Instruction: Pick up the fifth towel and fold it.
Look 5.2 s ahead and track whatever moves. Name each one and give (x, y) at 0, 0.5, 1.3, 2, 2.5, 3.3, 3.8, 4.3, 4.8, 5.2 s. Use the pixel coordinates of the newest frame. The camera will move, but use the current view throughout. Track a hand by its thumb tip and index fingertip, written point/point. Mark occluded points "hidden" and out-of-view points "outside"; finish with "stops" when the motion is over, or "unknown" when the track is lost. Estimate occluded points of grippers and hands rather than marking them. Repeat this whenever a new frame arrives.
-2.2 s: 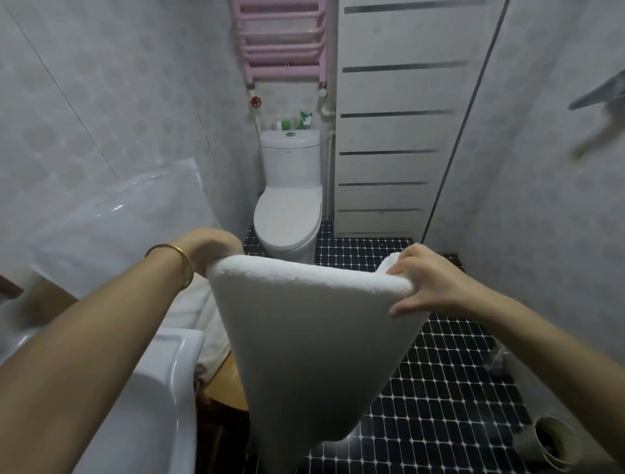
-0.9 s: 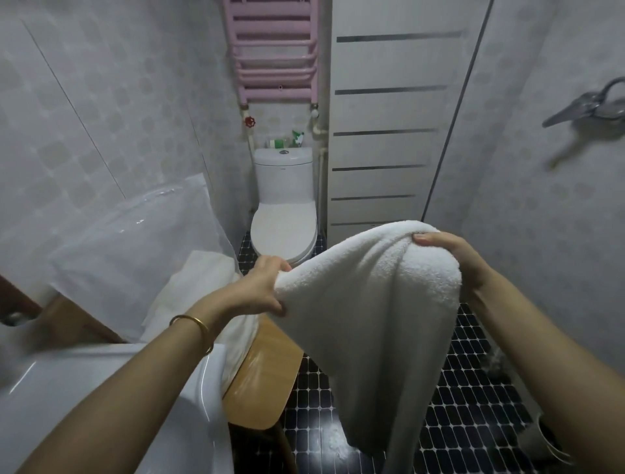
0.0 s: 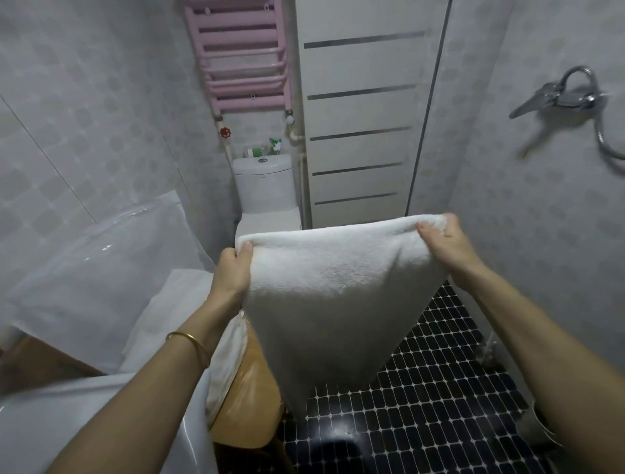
white fluffy towel: (334, 298) (354, 352) (339, 330) (354, 358) (352, 312) (357, 324) (362, 336) (335, 380) (329, 365) (320, 366)
left hand: (244, 239)/(251, 255) (276, 264)/(282, 265) (266, 281)/(240, 268) (265, 318)/(271, 325) (267, 263)/(270, 264) (256, 264)/(283, 288) (277, 314)/(282, 318) (275, 322)/(292, 333) (261, 334)/(249, 320) (240, 322)/(244, 325)
right hand: (419, 221)/(425, 222) (410, 268)/(409, 288) (404, 269)/(403, 270) (416, 284)/(419, 278) (411, 243)/(410, 238) (414, 219)/(403, 226) (412, 264)/(404, 269) (399, 331)/(396, 306) (395, 344)/(388, 312) (404, 335)/(401, 331)

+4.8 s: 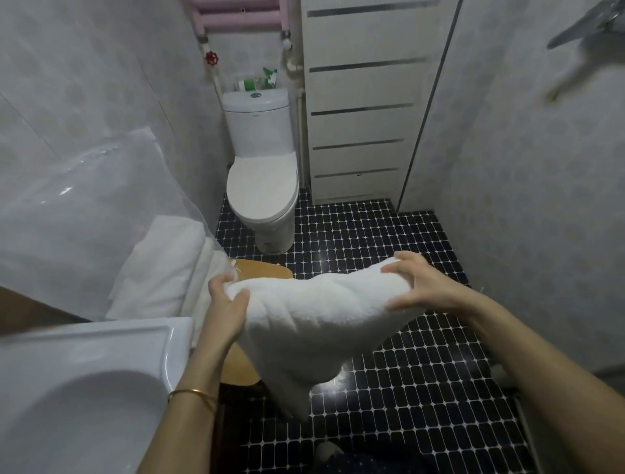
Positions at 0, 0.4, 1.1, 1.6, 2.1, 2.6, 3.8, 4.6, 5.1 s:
white fluffy towel: (312, 323) (303, 324) (231, 265) (24, 264) (126, 414) (149, 398) (140, 404) (134, 417) (149, 403)
left hand: (242, 290)/(230, 275) (220, 277)/(224, 279) (96, 263)/(71, 246) outside outside (15, 461)/(35, 468) (33, 458)/(50, 451) (11, 472)/(14, 446) (34, 393)/(32, 400)
right hand: (383, 306)/(380, 271) (394, 296)/(391, 292) (284, 165)/(280, 170) (166, 177)/(170, 180) (240, 340)/(228, 334) (245, 327)/(244, 335) (168, 461)/(150, 386) (130, 390)/(136, 383) (147, 382)/(147, 371)

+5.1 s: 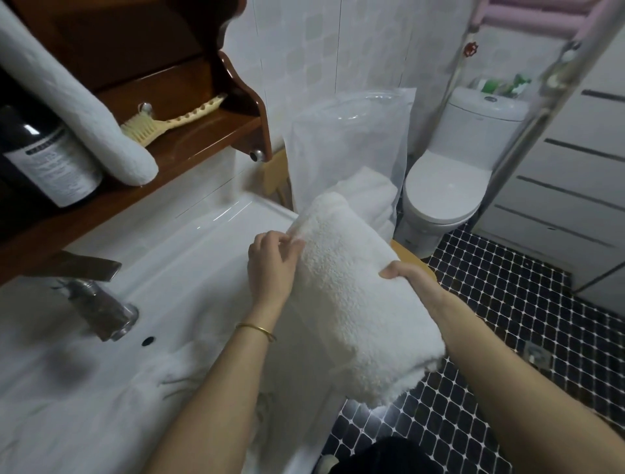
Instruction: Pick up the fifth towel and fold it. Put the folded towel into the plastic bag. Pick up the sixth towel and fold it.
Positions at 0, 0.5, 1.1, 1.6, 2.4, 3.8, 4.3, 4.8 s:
white fluffy towel: (359, 298) (366, 296) (360, 277) (383, 235) (424, 10) hidden (353, 184) (353, 184)
clear plastic bag: (350, 151) (350, 151) (350, 151) (350, 151) (379, 150) (362, 129) (361, 133) (379, 129)
left hand: (296, 239)/(289, 243) (284, 216)/(286, 211) (296, 235)/(331, 239) (333, 179)/(361, 186) (317, 102)/(316, 114) (291, 124)/(292, 111) (287, 119)/(293, 109) (299, 121)/(308, 110)
right hand: (384, 281)/(363, 274) (398, 278)/(373, 270) (385, 262)/(369, 260) (423, 200)/(381, 214) (431, 3)/(420, 4) unknown

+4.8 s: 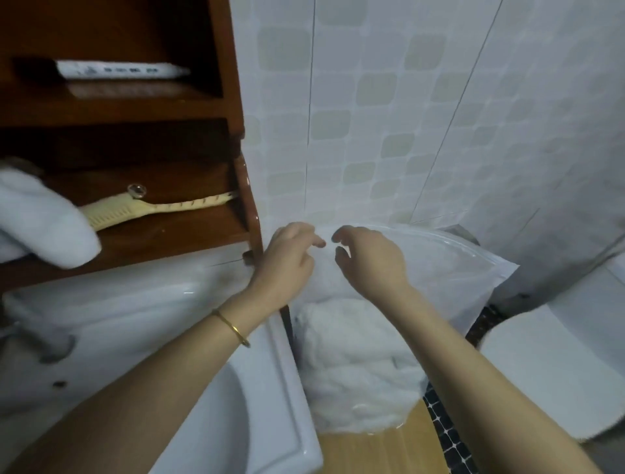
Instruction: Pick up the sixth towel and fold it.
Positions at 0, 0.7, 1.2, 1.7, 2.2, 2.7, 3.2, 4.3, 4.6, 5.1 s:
clear plastic bag: (376, 323) (352, 323) stops
left hand: (299, 252)/(321, 242) outside/(17, 438) (14, 446)/(7, 450) (104, 423)/(107, 374) (79, 322)/(104, 323) (171, 400)/(178, 366) (153, 432)/(139, 392) (137, 426)/(142, 386) (160, 455)/(151, 404) (75, 409)/(107, 388)
right hand: (341, 246)/(335, 236) (136, 448)/(131, 434) outside/(88, 430) (205, 390)/(198, 375) (226, 373)/(244, 379) (256, 406)/(242, 423) (258, 385)/(257, 390) outside outside outside

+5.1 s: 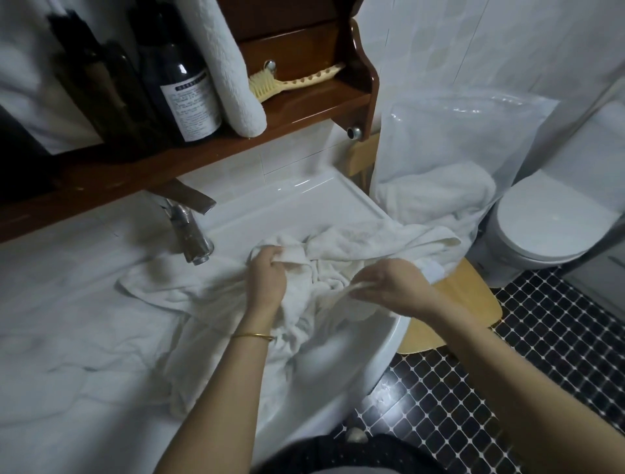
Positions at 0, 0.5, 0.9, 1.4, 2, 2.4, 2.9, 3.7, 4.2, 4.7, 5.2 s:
large white towel: (303, 298) (309, 313) (297, 315) (286, 327) (287, 321) (292, 318) (292, 323) (293, 330) (310, 299) (348, 247) (341, 228)
left hand: (269, 264)/(281, 249) (296, 282)/(287, 280) (258, 276)/(261, 288) (276, 314)/(299, 309) (279, 338)/(258, 340) (297, 333)/(301, 326) (278, 285)/(280, 288) (309, 267)/(311, 251) (326, 129)/(353, 112) outside outside
right hand: (348, 291)/(348, 285) (384, 300)/(378, 296) (316, 338)/(320, 342) (345, 300)/(341, 290) (313, 313)/(307, 309) (317, 302)/(316, 301) (306, 299)/(302, 296) (300, 267)/(316, 267) (323, 198)/(342, 180) (383, 182)/(377, 172) (385, 195)/(384, 179)

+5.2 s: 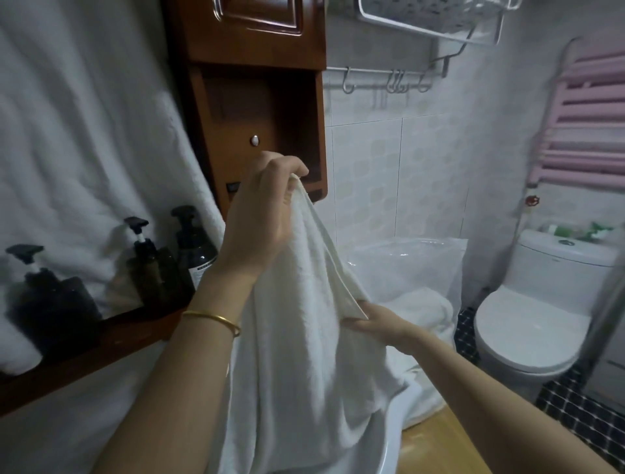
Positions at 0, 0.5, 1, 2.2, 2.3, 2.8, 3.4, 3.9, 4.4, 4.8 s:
large white towel: (303, 347) (299, 335) (299, 331) (300, 329) (300, 328) (321, 332) (324, 332) (330, 338) (324, 337) (327, 332)
left hand: (285, 176)/(293, 167) (250, 160)/(257, 150) (249, 153)/(255, 141) (253, 161)/(258, 146) (252, 164)/(254, 149) (348, 240)/(329, 202) (304, 214)/(313, 200) (308, 215)/(322, 208) (290, 193)/(291, 200) (289, 190)/(283, 197)
right hand: (342, 322)/(340, 310) (359, 296)/(374, 300) (359, 298)/(372, 304) (369, 299)/(382, 306) (370, 297)/(381, 297) (339, 230)/(339, 233) (340, 258)/(324, 243) (356, 241)/(358, 236) (388, 299)/(379, 291) (415, 325)/(422, 339)

